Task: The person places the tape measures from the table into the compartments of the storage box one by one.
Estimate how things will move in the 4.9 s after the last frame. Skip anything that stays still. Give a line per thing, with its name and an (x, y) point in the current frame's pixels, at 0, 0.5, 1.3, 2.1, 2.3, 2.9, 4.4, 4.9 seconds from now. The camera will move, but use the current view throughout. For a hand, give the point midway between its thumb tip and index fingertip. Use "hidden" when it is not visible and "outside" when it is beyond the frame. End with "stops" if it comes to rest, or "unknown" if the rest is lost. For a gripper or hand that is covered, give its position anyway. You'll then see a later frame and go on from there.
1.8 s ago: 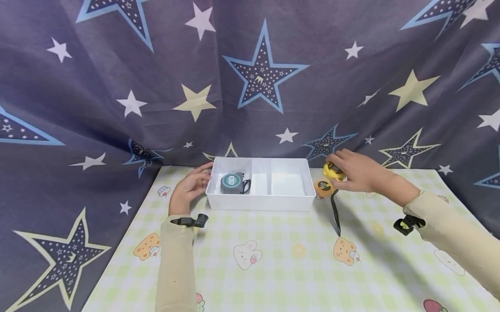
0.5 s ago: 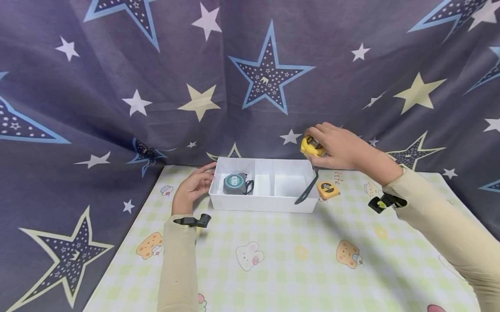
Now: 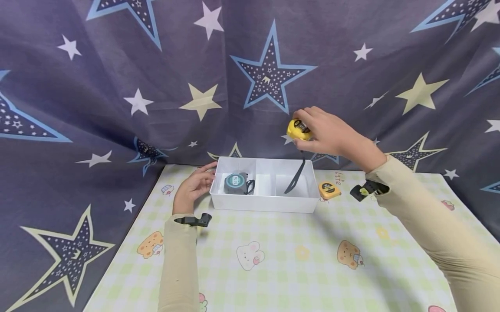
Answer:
yellow tape measure with black strap: (299, 130) (288, 129) (282, 151) (279, 162) (277, 164) (270, 163) (267, 171) (265, 174)
right hand: (287, 131) (275, 130) (271, 152) (267, 163) (266, 165) (260, 165) (257, 171) (255, 174)

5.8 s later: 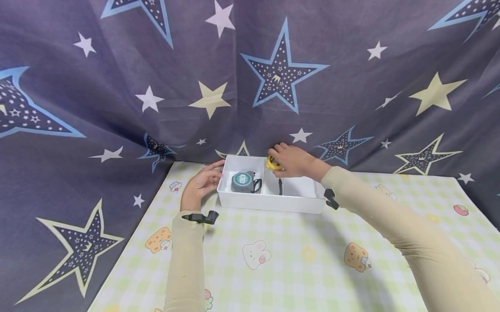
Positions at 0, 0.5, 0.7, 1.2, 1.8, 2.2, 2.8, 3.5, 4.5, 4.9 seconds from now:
yellow tape measure with black strap: (276, 163) (274, 174) (274, 175) stops
right hand: (265, 164) (264, 174) stops

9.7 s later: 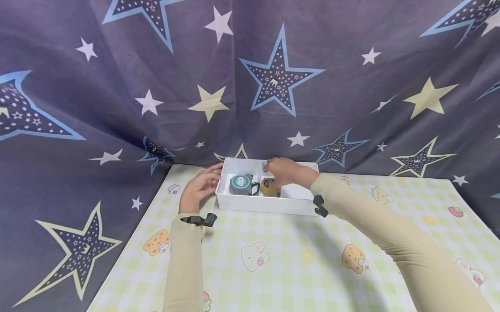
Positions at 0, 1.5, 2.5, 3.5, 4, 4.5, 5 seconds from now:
right hand: (261, 180) (296, 168) (323, 187) (321, 190) stops

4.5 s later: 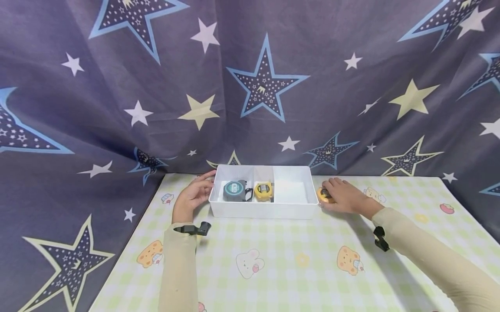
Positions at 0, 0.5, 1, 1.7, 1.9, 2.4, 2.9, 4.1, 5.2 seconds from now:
orange-yellow tape measure: (326, 195) (326, 195) (326, 194) (327, 194) (328, 194) (330, 186) (324, 172) (298, 152) (287, 156)
right hand: (314, 194) (314, 194) (314, 194) (316, 192) (317, 193) (319, 187) (313, 172) (288, 154) (277, 157)

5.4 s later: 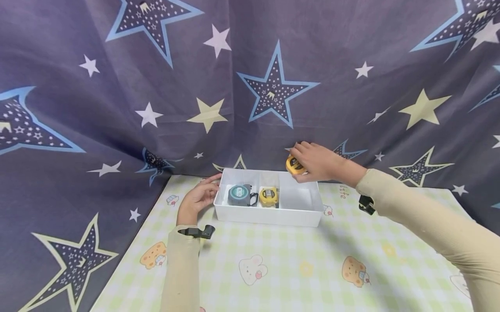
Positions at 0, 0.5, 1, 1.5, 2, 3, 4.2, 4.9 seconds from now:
orange-yellow tape measure: (296, 165) (297, 175) (297, 178) (298, 183) (296, 185) (293, 188) stops
right hand: (285, 165) (286, 175) (288, 180) (287, 184) (285, 186) (284, 188) stops

